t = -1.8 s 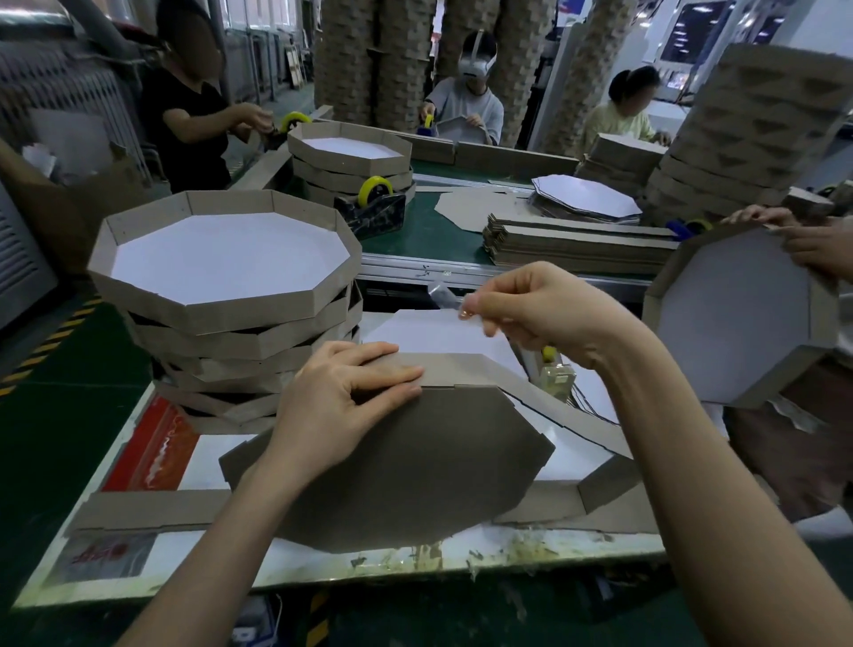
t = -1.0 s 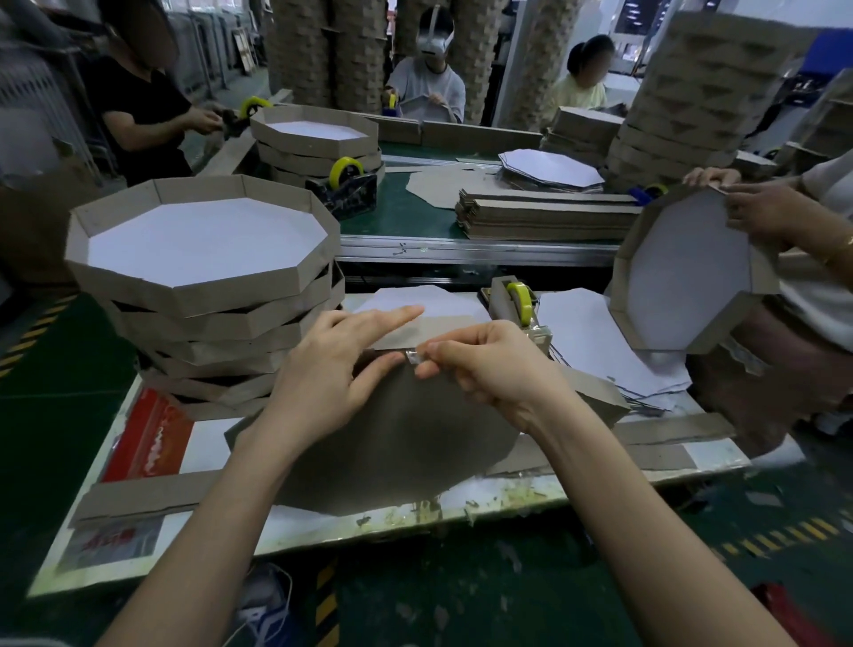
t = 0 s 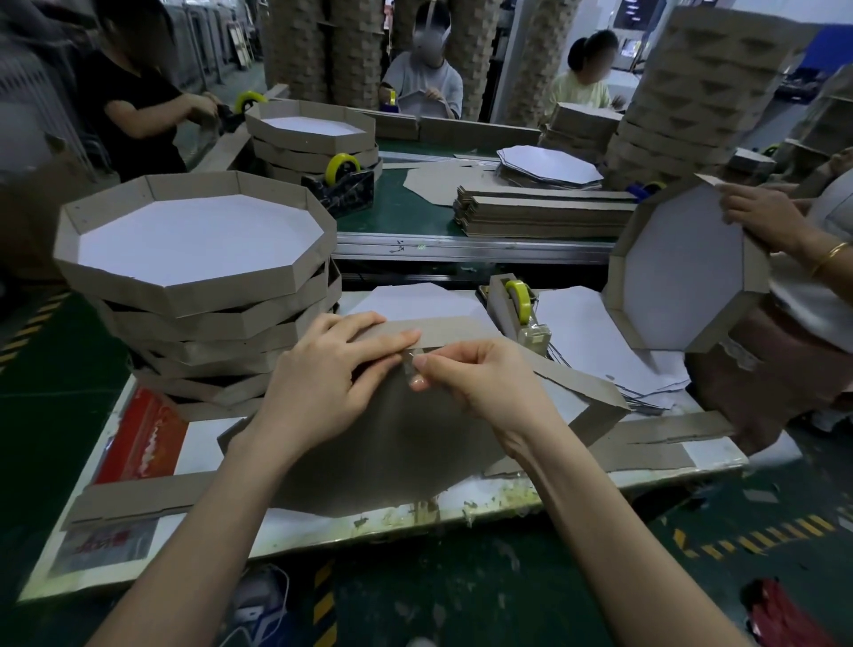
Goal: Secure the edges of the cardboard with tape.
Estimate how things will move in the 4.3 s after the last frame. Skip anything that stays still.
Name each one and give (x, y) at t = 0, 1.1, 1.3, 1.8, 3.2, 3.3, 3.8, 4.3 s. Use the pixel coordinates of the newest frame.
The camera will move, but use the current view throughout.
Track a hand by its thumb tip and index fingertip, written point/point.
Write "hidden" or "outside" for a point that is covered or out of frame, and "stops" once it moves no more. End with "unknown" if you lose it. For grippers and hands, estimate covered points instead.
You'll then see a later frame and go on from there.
octagonal cardboard tray: (407, 427) (405, 416) (408, 411) (408, 409) (417, 414) (417, 418) (420, 414) (417, 410)
left hand: (393, 350)/(417, 327) (418, 342)/(416, 322) (415, 354)/(415, 321) (425, 377)/(396, 296) (403, 381)/(379, 303) (417, 371)/(414, 319) (422, 375)/(416, 324) (421, 374)/(414, 328)
right hand: (417, 357)/(416, 375) (408, 396)/(421, 415) (462, 305)/(455, 330) (447, 313)/(440, 312) (420, 339)/(437, 345) (419, 338)/(436, 346) (429, 334)/(437, 339) (422, 332)/(434, 339)

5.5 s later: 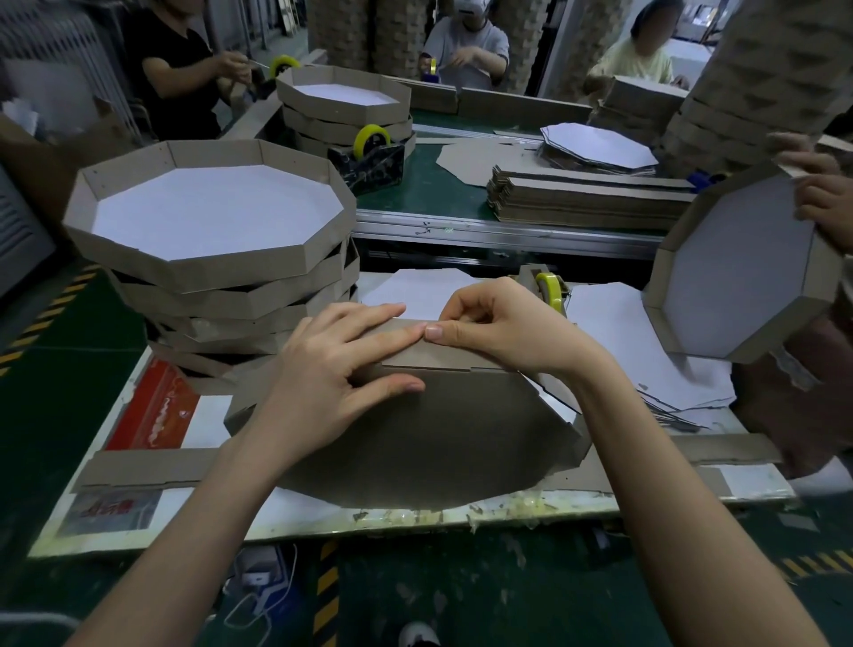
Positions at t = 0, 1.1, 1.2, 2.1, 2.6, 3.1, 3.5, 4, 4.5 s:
octagonal cardboard tray: (413, 420) (461, 392) (469, 386) (500, 372) (510, 371) (504, 370) (484, 381) (422, 423) (410, 444)
piece of clear tape: hidden hidden hidden hidden hidden hidden hidden (458, 262) (446, 370)
left hand: (416, 376)/(418, 324) (486, 323)/(489, 306) (485, 320)/(494, 304) (510, 310)/(514, 296) (522, 305)/(520, 297) (518, 311)/(518, 297) (497, 320)/(502, 303) (430, 345)/(435, 320) (415, 366)/(442, 323)
right hand: (425, 328)/(440, 341) (564, 332)/(559, 334) (557, 328)/(554, 327) (567, 320)/(564, 325) (576, 349)/(573, 358) (567, 364)/(565, 369) (525, 304)/(535, 261) (482, 268)/(460, 274) (476, 374)/(438, 377)

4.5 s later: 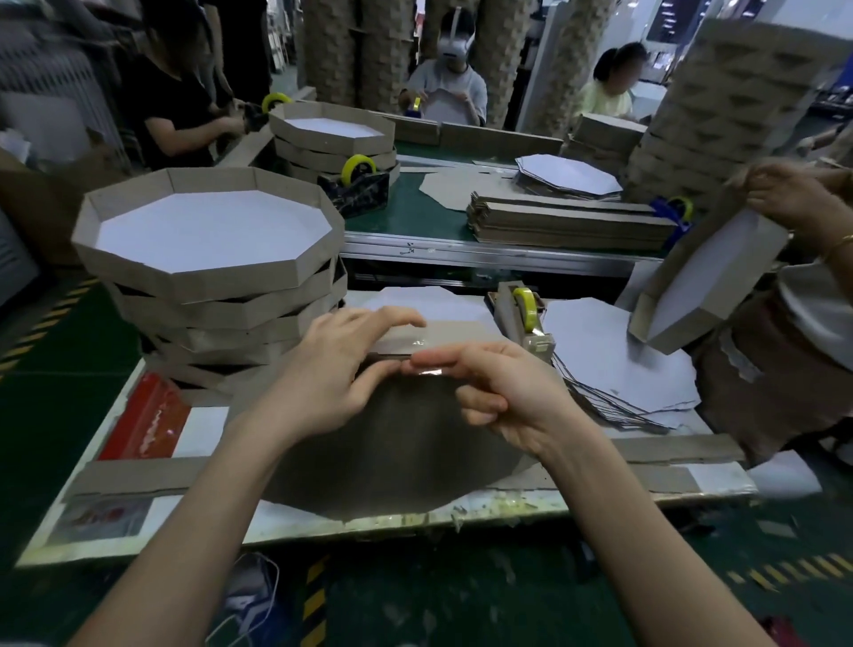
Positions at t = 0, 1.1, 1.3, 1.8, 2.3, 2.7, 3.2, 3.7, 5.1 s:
octagonal cardboard tray: (393, 427) (399, 423) (395, 420) (399, 423) (402, 415) (423, 414) (389, 422) (385, 421) (462, 363)
left hand: (397, 359)/(420, 319) (442, 337)/(437, 327) (439, 343)/(435, 324) (420, 388)/(415, 308) (487, 390)/(466, 302) (436, 375)/(398, 299) (360, 386)/(336, 319) (395, 368)/(385, 323) (485, 297)/(484, 294)
right hand: (451, 364)/(417, 365) (437, 380)/(408, 384) (440, 391)/(422, 410) (495, 313)/(472, 307) (504, 309)/(487, 321) (460, 316)/(470, 340) (388, 342)/(403, 345) (404, 323)/(423, 348) (532, 341)/(532, 338)

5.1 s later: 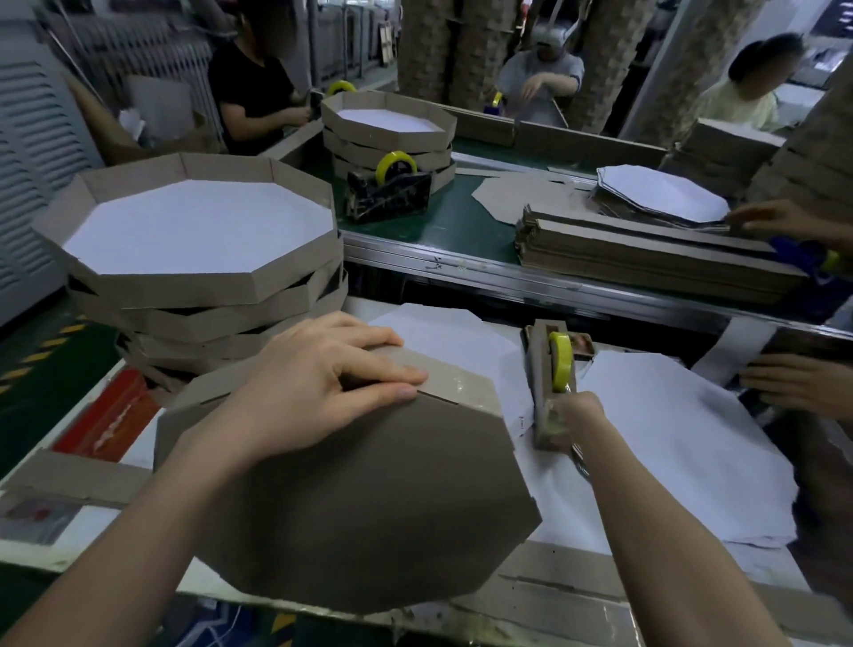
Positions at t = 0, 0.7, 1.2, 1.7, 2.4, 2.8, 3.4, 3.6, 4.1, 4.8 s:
octagonal cardboard tray: (357, 480) (363, 473) (362, 472) (306, 497) (189, 582) (240, 536) (257, 541) (263, 550) (267, 559) (251, 567)
piece of clear tape: hidden hidden hidden hidden hidden (370, 314) (334, 366) (307, 420) (320, 497) hidden
left hand: (413, 385)/(434, 368) (430, 371)/(445, 362) (426, 375)/(442, 365) (336, 399)/(360, 374) (240, 508)/(269, 434) (230, 445)/(273, 365) (307, 479)/(313, 356) (316, 470)/(317, 339) (297, 485)/(354, 434) (332, 461)/(364, 430)
right hand: (555, 405)/(556, 401) (581, 412)/(576, 425) (570, 442)/(568, 448) (465, 350)/(466, 331) (367, 392)/(326, 376) (405, 327)/(353, 306) (361, 385)/(325, 360) (348, 444)/(296, 418) (343, 531)/(287, 501) (351, 493)/(309, 497)

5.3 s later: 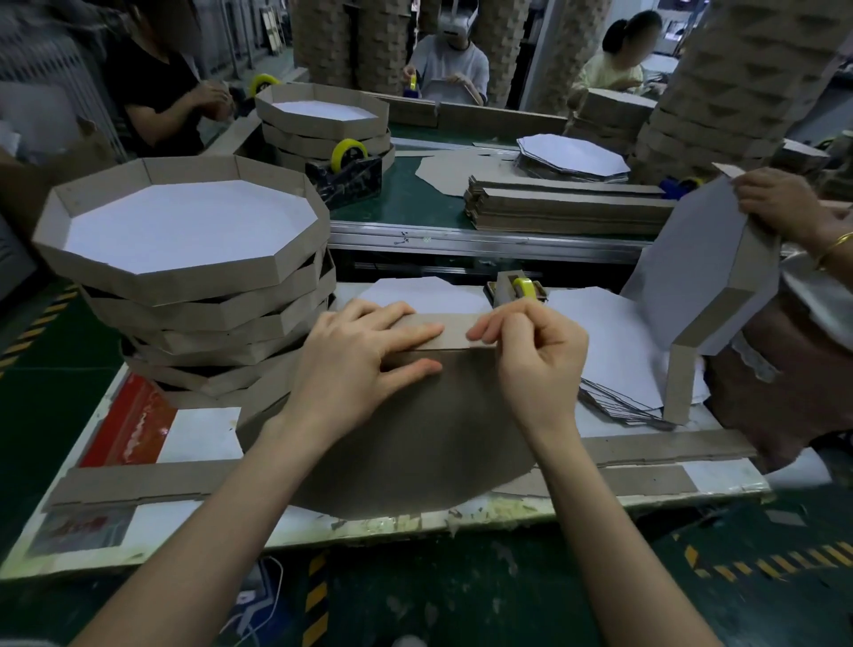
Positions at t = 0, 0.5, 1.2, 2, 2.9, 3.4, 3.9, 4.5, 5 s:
octagonal cardboard tray: (403, 420) (400, 414) (396, 438) (371, 433) (397, 414) (421, 385) (442, 368) (453, 380) (448, 362)
left hand: (437, 360)/(434, 321) (495, 369)/(469, 275) (362, 408)/(329, 325) (362, 375)/(369, 327) (406, 349)/(420, 321) (423, 317)/(432, 295) (441, 301)/(447, 285) (466, 317)/(473, 306) (471, 319)/(478, 305)
right hand: (510, 316)/(486, 334) (477, 306)/(462, 328) (416, 354)/(424, 374) (396, 332)/(398, 339) (495, 278)/(478, 277) (527, 328)/(533, 335) (534, 317)/(532, 321) (546, 352)/(541, 356) (506, 327)/(500, 323)

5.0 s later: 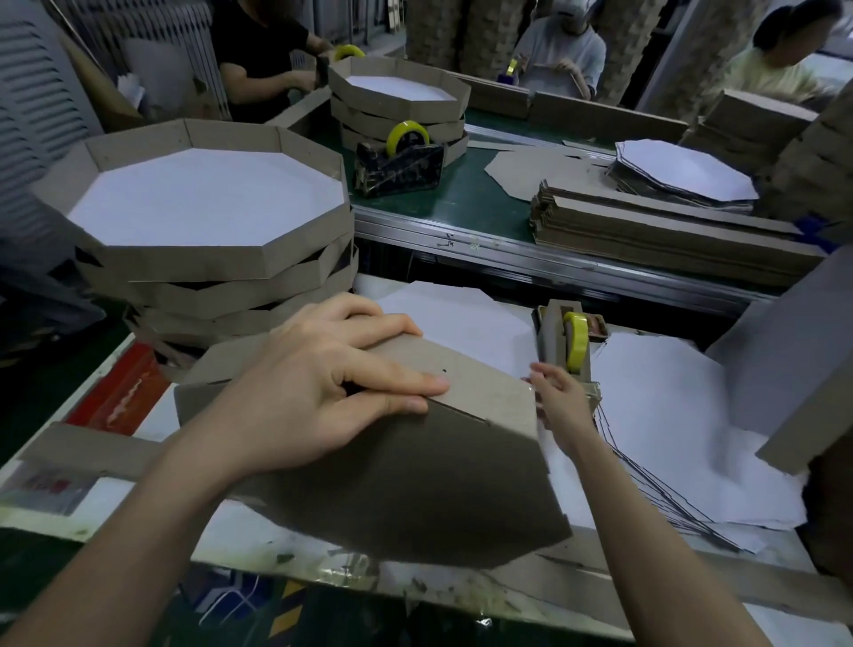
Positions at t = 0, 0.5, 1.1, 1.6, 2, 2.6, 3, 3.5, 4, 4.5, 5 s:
octagonal cardboard tray: (380, 456) (327, 504) (292, 535) (290, 538) (277, 547) (288, 528) (260, 545) (285, 518) (302, 516) (300, 511) (322, 508)
piece of clear tape: hidden (498, 283) (421, 296) (383, 434) (370, 470) (380, 455) (389, 458) hidden hidden hidden hidden
left hand: (429, 400)/(452, 376) (344, 433)/(378, 395) (347, 450)/(362, 422) (365, 451)/(368, 366) (352, 456)/(372, 377) (356, 438)/(399, 388) (361, 459)/(405, 426) (384, 451)/(398, 406) (380, 460)/(399, 400) (377, 455)/(398, 396) (386, 496)/(407, 344)
right hand: (534, 375)/(530, 368) (498, 280)/(490, 275) (462, 328)/(426, 308) (441, 470)/(382, 472) (428, 508)/(368, 507) (426, 524)/(368, 495) (421, 485)/(374, 473) (469, 477)/(409, 520) (422, 451)/(431, 392) (427, 420)/(429, 427) (473, 384)/(439, 381)

